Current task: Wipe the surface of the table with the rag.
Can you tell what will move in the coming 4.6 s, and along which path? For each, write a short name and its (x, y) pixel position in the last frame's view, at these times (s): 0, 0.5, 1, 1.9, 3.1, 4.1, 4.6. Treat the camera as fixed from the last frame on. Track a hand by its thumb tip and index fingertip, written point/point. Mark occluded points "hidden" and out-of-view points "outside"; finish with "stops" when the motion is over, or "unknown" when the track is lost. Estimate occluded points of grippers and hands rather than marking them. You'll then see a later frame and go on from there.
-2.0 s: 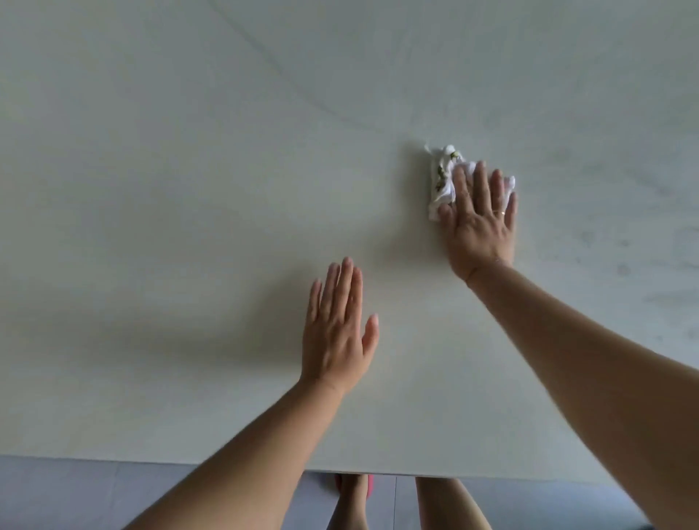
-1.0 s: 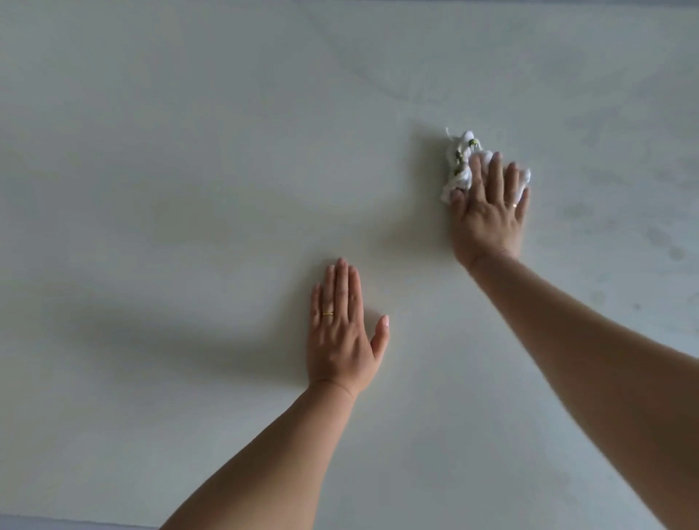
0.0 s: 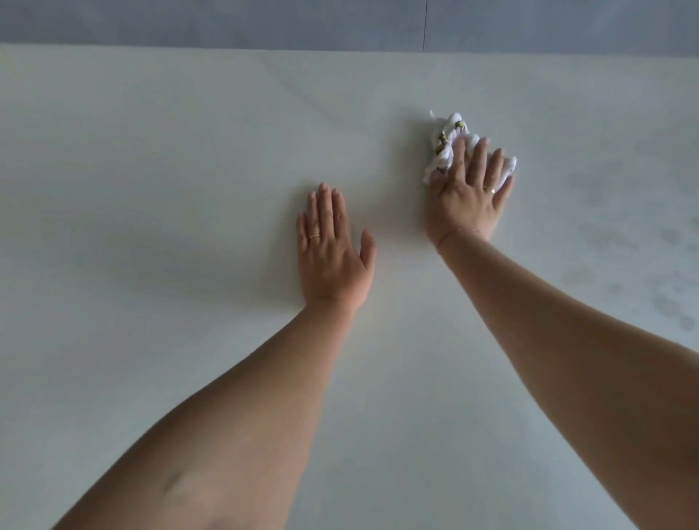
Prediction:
white patterned rag: (467, 153) (450, 126) (466, 94) (499, 61) (591, 190) (609, 315) (609, 375)
left hand: (362, 230)/(330, 193) (362, 234)/(330, 195) (364, 234)/(331, 195) (401, 203)/(368, 165) (462, 322)/(431, 278) (456, 390)/(435, 336) (457, 452)/(432, 393)
right hand: (442, 170)/(466, 138) (418, 146)/(441, 113) (436, 109)/(461, 78) (480, 78)/(490, 41) (562, 208)/(584, 171) (574, 335)/(604, 300) (573, 396)/(602, 357)

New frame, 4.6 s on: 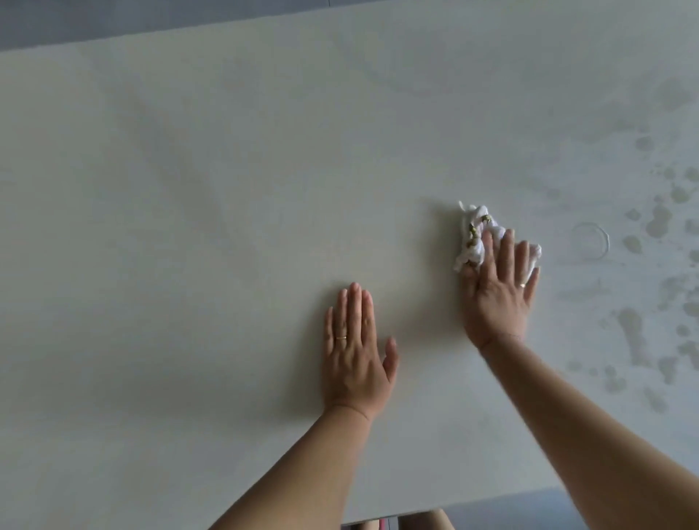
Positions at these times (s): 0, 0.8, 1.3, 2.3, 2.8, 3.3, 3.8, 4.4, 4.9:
white patterned rag: (494, 243) (491, 342) (492, 418) (543, 465) (593, 438) (673, 409) (636, 366) (612, 325) (576, 266)
left hand: (386, 336)/(359, 295) (376, 342)/(353, 297) (400, 454)/(375, 404) (470, 402)/(492, 418) (505, 415)/(489, 377) (496, 401)/(470, 353) (488, 401)/(468, 353) (486, 400)/(465, 353) (492, 312)/(470, 279)
right hand: (469, 266)/(489, 232) (477, 371)/(483, 327) (485, 454)/(485, 401) (565, 469)/(540, 443) (576, 442)/(602, 401) (636, 404)/(655, 365) (599, 365)/(611, 328) (564, 317)/(593, 287) (539, 266)/(557, 233)

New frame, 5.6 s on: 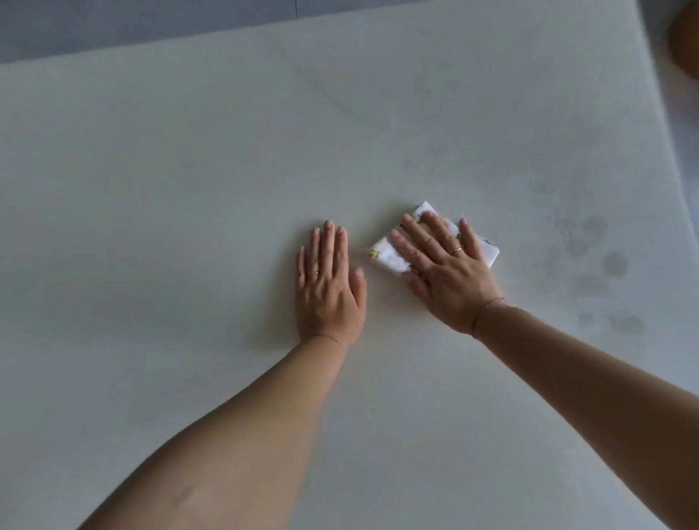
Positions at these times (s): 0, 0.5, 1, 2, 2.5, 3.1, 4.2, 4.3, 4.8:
white patterned rag: (433, 244) (443, 183) (432, 150) (448, 65) (438, 32) (510, 26) (491, 163) (463, 182) (496, 222)
left hand: (355, 268)/(336, 233) (353, 270)/(336, 233) (352, 270)/(336, 235) (362, 159)/(336, 125) (363, 162)/(335, 126) (363, 163)/(335, 126) (357, 168)/(330, 127) (372, 189)/(341, 152) (443, 296)/(413, 257)
right hand: (408, 268)/(397, 231) (414, 205)/(409, 170) (402, 166)/(401, 132) (420, 67)/(427, 35) (408, 36)/(417, 6) (482, 20)/outside (460, 169)/(475, 133) (431, 202)/(431, 166) (463, 239)/(468, 201)

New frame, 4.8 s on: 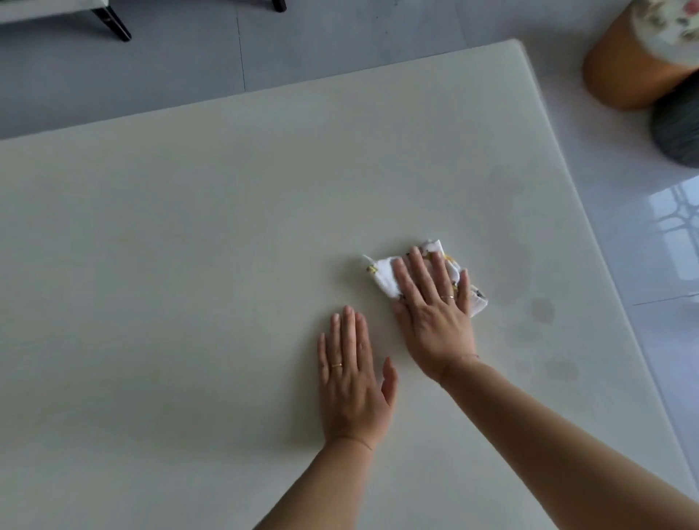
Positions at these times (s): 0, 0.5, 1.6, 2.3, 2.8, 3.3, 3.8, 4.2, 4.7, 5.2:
white patterned rag: (426, 281) (447, 322) (565, 451) outside outside (657, 529) (614, 436) (585, 368) (566, 282) (524, 227)
left hand: (385, 358)/(354, 319) (385, 359)/(357, 319) (461, 481)/(425, 435) (447, 492)/(421, 443) (450, 495)/(425, 443) (451, 497)/(424, 445) (466, 452)/(436, 402) (466, 350)/(427, 314) stops
right hand: (397, 299)/(398, 261) (417, 342)/(417, 302) (539, 464)/(535, 414) outside/(502, 523) outside/(555, 482) outside/(610, 472) (573, 447)/(576, 393) (550, 389)/(539, 341) (535, 304)/(526, 261) (492, 242)/(491, 203)

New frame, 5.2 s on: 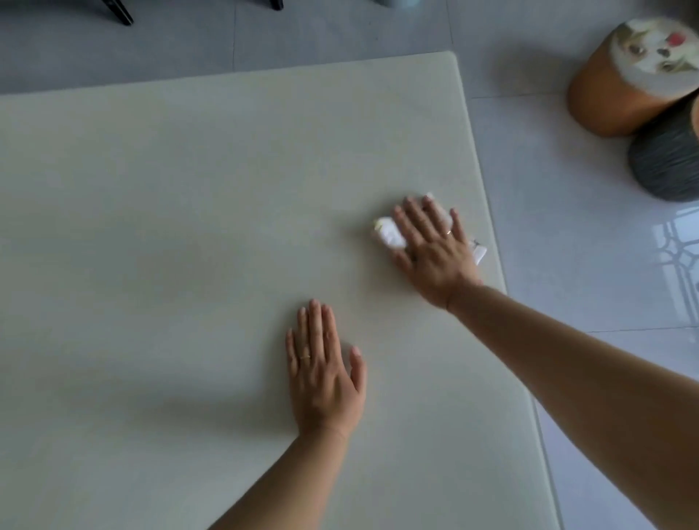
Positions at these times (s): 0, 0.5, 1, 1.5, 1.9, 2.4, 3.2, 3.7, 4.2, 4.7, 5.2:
white patterned rag: (428, 233) (423, 172) (429, 123) (415, 83) (446, 78) (455, 134) (469, 252) (488, 300) (497, 400) (545, 497) outside
left hand: (349, 348)/(320, 310) (348, 285)/(325, 254) (344, 179)/(316, 160) (344, 183)/(318, 165) (344, 185)/(319, 165) (344, 184)/(317, 165) (415, 309)/(385, 273) (428, 382)/(404, 337) (428, 387)/(405, 339) (422, 513)/(396, 454) (417, 524)/(394, 462)
right hand: (395, 244)/(401, 207) (391, 173)/(404, 140) (397, 119)/(415, 89) (386, 73)/(407, 49) (420, 70)/(437, 47) (423, 131)/(442, 102) (438, 260)/(448, 220) (456, 307)/(469, 266) (464, 411)/(473, 362) (509, 492)/(530, 444) outside/(535, 518)

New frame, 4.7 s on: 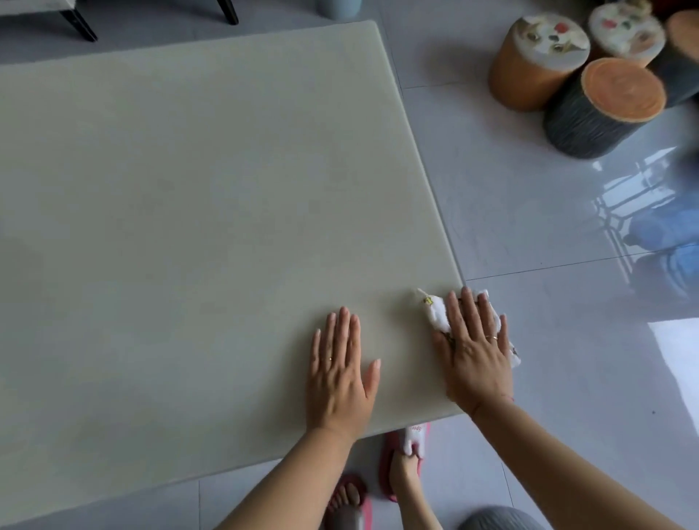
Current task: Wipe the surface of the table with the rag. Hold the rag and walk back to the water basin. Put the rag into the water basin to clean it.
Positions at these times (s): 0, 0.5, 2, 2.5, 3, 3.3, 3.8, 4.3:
white patterned rag: (469, 326) (474, 381) hidden hidden hidden outside outside outside
right hand: (441, 327)/(455, 292) (440, 383)/(464, 346) unknown

